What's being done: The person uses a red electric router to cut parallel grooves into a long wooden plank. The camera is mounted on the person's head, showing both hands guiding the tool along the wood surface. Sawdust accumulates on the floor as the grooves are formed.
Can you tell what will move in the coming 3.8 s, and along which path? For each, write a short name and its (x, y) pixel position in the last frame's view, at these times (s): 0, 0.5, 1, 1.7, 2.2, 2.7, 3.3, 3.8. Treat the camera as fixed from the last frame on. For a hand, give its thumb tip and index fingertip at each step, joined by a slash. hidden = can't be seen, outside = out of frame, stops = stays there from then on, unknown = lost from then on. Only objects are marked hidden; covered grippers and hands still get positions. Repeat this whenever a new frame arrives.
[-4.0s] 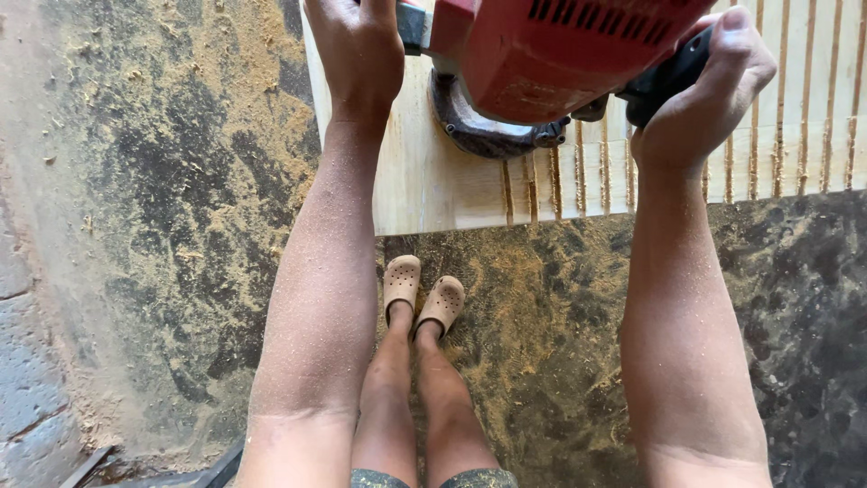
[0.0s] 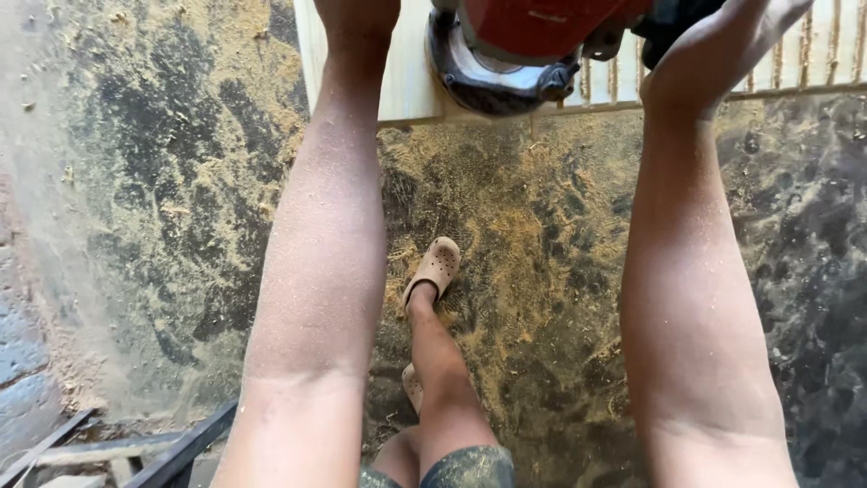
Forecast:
red electric router: hidden hidden (537, 21) (573, 76) (563, 71) (559, 86) (541, 118) (539, 116)

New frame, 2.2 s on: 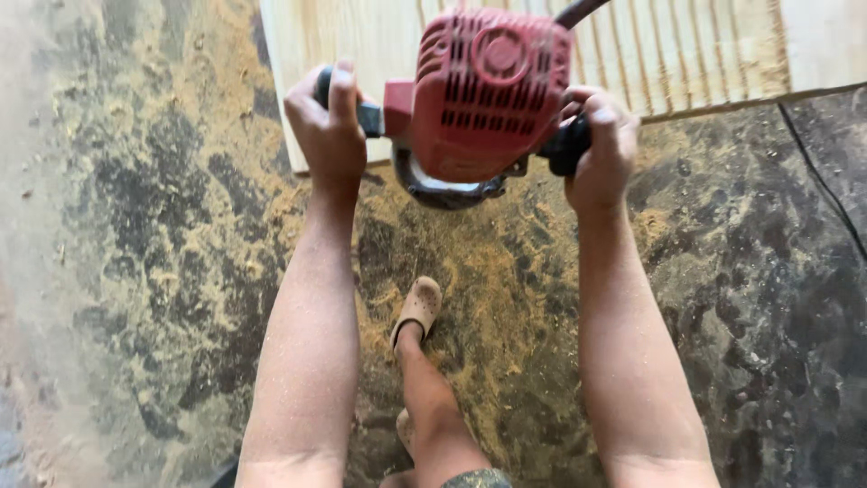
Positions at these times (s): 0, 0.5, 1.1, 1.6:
red electric router: (477, 108) (477, 120) (474, 147) (471, 146)
left hand: (343, 66)/(358, 104) (348, 73)/(359, 111) (361, 100)/(356, 121) (364, 110)/(361, 126)
right hand: (600, 104)/(561, 92) (592, 103)/(563, 78) (553, 137)/(545, 142) (551, 124)/(542, 129)

